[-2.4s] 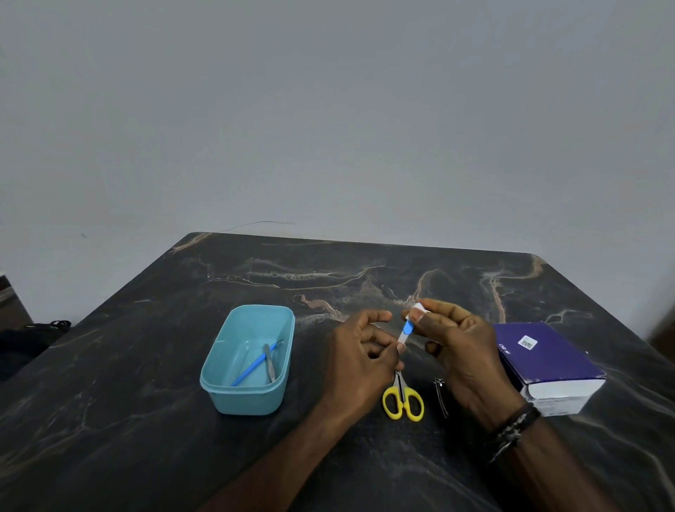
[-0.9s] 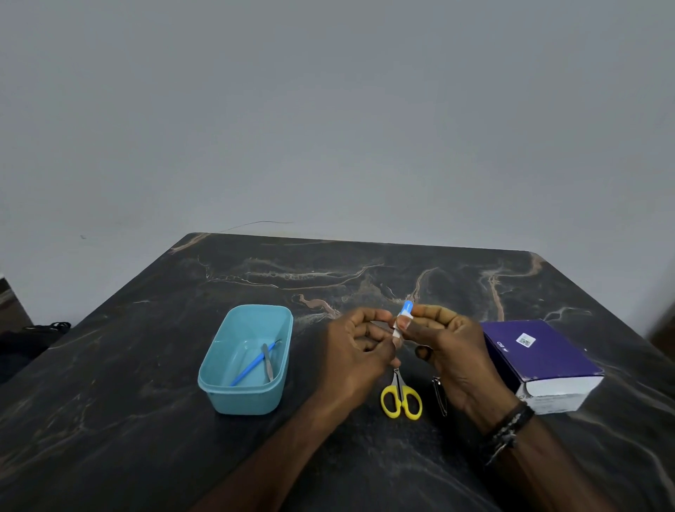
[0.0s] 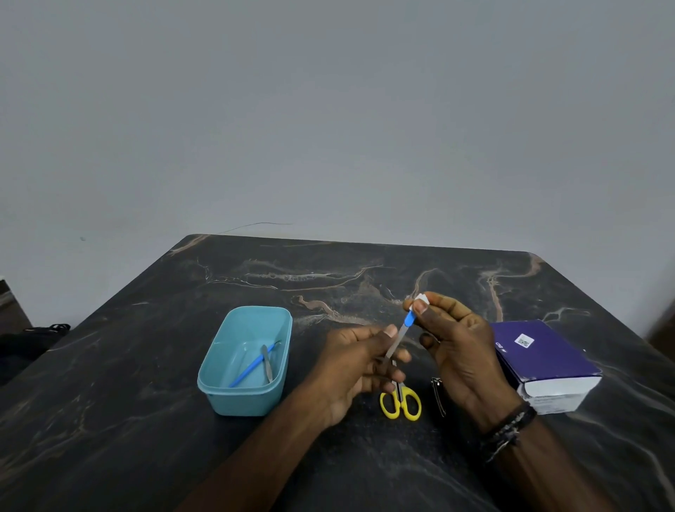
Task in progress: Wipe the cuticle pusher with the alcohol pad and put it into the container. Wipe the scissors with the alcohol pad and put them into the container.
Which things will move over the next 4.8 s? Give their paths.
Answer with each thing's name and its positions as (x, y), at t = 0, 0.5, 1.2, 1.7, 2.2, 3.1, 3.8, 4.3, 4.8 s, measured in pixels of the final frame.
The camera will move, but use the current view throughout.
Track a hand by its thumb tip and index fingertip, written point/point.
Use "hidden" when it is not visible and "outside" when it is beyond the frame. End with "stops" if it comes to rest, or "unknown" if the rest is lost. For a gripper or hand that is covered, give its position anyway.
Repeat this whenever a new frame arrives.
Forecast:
blue-handled metal cuticle pusher: (399, 338) (392, 327) (395, 332) (407, 342) (263, 301) (253, 368) stops
yellow-handled scissors: (400, 393) (400, 393) (400, 393) (400, 393) (400, 393) (400, 393) (375, 307) (381, 309) (366, 315)
small white alcohol pad: (421, 301) (411, 306) (403, 314) (435, 295) (406, 303) (419, 298) (407, 307) (395, 316) (389, 329)
left hand: (398, 330)/(407, 342) (396, 329)/(394, 333) (395, 332)/(395, 339) (406, 342)/(406, 351) (254, 294)/(237, 325) (410, 376)/(391, 367) (383, 314)/(377, 310) (380, 315)/(391, 316) (369, 306)/(374, 315)
right hand: (416, 306)/(417, 297) (408, 312)/(403, 301) (403, 316)/(403, 307) (434, 295)/(443, 290) (403, 303)/(415, 296) (419, 300)/(423, 288) (403, 304)/(409, 300) (395, 314)/(398, 308) (390, 323)/(388, 319)

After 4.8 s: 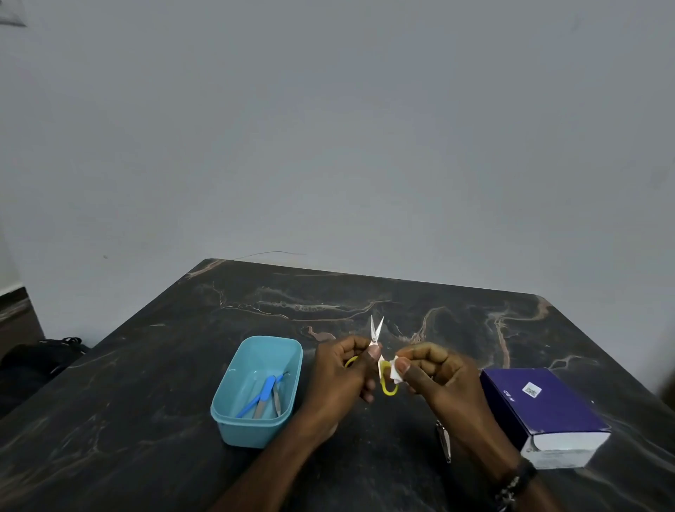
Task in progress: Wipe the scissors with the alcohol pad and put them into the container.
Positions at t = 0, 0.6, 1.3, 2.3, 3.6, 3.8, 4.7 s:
yellow-handled scissors: (376, 354) (393, 371) (397, 375) (399, 379) (400, 381) (399, 378) (392, 367)
small white alcohol pad: (398, 369) (413, 354) (405, 352) (407, 353) (410, 356) (406, 357) (405, 351)
left hand: (378, 344)/(383, 353) (394, 363)/(397, 380) (398, 369)/(402, 388) (401, 371)/(404, 390) (401, 377)/(402, 396) (401, 374)/(402, 389) (389, 355)/(399, 360)
right hand: (399, 363)/(397, 359) (416, 353)/(416, 341) (410, 356)/(414, 341) (402, 359)/(396, 369) (403, 358)/(400, 376) (399, 360)/(398, 379) (400, 356)/(391, 363)

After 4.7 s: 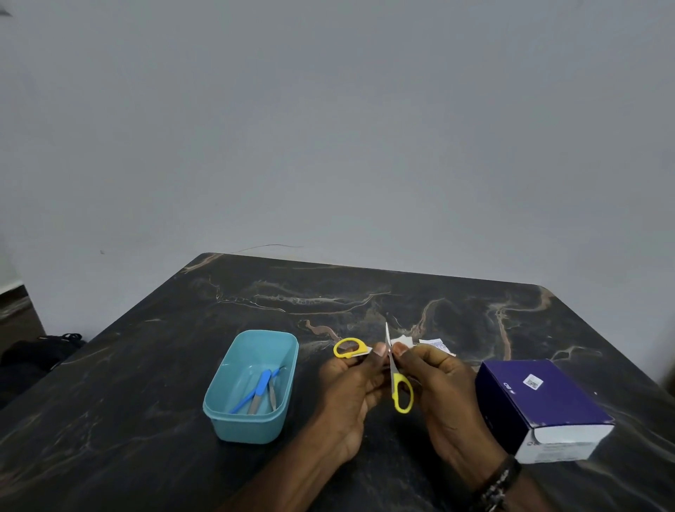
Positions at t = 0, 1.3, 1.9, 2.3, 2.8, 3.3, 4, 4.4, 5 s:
yellow-handled scissors: (388, 360) (372, 351) (386, 358) (385, 361) stops
small white alcohol pad: (402, 343) (400, 344) (403, 348) (398, 354) (395, 354) (398, 350) (390, 357) (399, 350) (405, 349)
left hand: (386, 348)/(396, 353) (381, 341)/(388, 349) (383, 343)/(392, 355) (384, 344)/(388, 360) (380, 343)/(383, 363) (378, 342)/(378, 367) (376, 343)/(377, 368) (379, 344)/(378, 370) (381, 347)/(384, 363)
right hand: (397, 348)/(388, 356) (404, 348)/(396, 348) (396, 349)/(389, 361) (390, 357)/(390, 380) (388, 361)/(381, 372) (391, 359)/(382, 371) (383, 362)/(375, 379) (390, 357)/(384, 375) (394, 350)/(391, 372)

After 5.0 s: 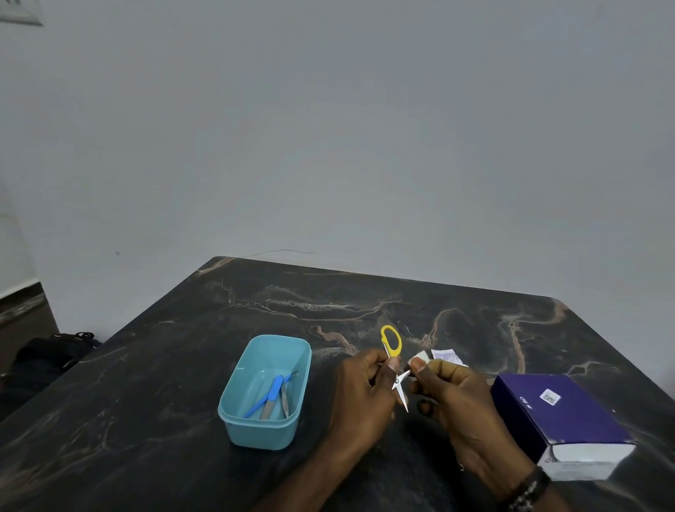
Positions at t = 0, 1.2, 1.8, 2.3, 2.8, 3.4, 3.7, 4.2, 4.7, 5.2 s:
yellow-handled scissors: (395, 372) (387, 351) (382, 348) (392, 355) (397, 361) (399, 362) (399, 364) (405, 369) stops
left hand: (396, 356)/(398, 372) (390, 355)/(392, 358) (385, 350)/(390, 356) (393, 357)/(395, 361) (396, 364)/(399, 356) (399, 367)/(402, 361) (401, 367)/(404, 359) (407, 373)/(410, 362) stops
right hand: (408, 360)/(405, 382) (408, 361)/(402, 371) (418, 358)/(406, 359) (429, 355)/(418, 356) (424, 358)/(412, 354) (415, 360)/(414, 350) (405, 369)/(405, 351) (410, 369)/(402, 360) (417, 364)/(412, 357) (429, 364)/(425, 354)

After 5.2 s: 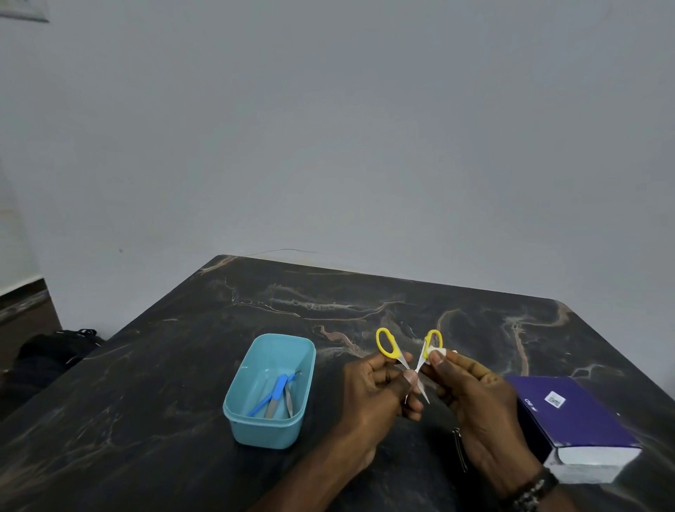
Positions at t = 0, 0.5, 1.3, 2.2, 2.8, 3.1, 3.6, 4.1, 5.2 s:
yellow-handled scissors: (412, 368) (414, 370) (410, 366) (375, 346) (379, 351) (393, 359) (402, 366) (413, 370) (416, 373)
small white alcohol pad: (433, 354) (445, 351) (446, 351) (410, 366) (400, 388) (399, 383) (402, 380) (412, 368) (416, 362)
left hand: (414, 372)/(416, 363) (415, 376)/(416, 360) (409, 370)/(410, 359) (383, 352)/(379, 349) (380, 355)/(388, 350) (390, 368)/(396, 369) (397, 371)/(404, 374) (411, 368)/(423, 376) (405, 376)/(422, 388)
right hand: (434, 364)/(429, 354) (443, 359)/(438, 351) (441, 357)/(441, 349) (407, 369)/(413, 358) (394, 393)/(405, 380) (394, 386)/(404, 370) (397, 385)/(406, 376) (411, 372)/(415, 367) (416, 367)/(419, 360)

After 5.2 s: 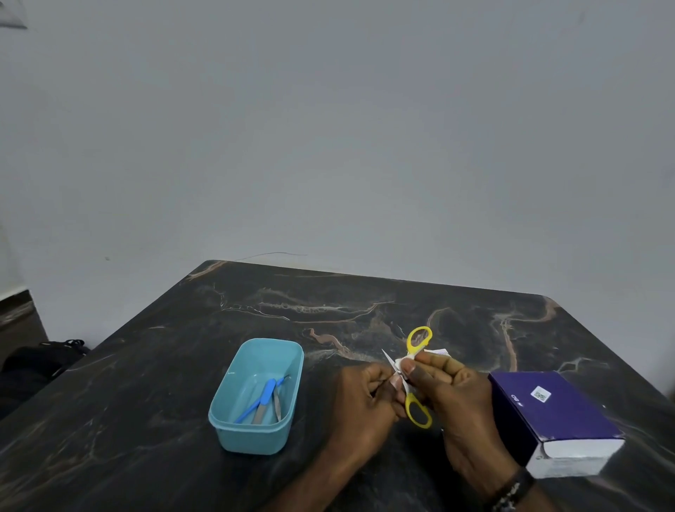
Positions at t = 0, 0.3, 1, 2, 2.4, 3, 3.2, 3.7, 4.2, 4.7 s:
yellow-handled scissors: (404, 373) (410, 378) (410, 381) (368, 354) (366, 352) (377, 364) (376, 363) (386, 376) (389, 376) (395, 370)
small white alcohol pad: (404, 362) (433, 352) (440, 347) (400, 369) (391, 381) (396, 377) (391, 380) (394, 382) (397, 381) (404, 371)
left hand: (393, 376)/(409, 388) (401, 380)/(410, 397) (399, 383)/(406, 404) (366, 352)/(360, 345) (362, 346)/(357, 335) (371, 357)/(372, 344) (370, 356)/(372, 344) (383, 367)/(386, 357) (381, 370)/(390, 356) (389, 368)/(391, 351)
right hand: (404, 367)/(407, 360) (433, 352)/(437, 348) (439, 348)/(444, 344) (399, 369)/(408, 359) (389, 378)/(398, 369) (392, 378)/(401, 371) (387, 381)/(395, 374) (389, 384)/(396, 377) (391, 383)/(400, 376) (399, 376)/(407, 367)

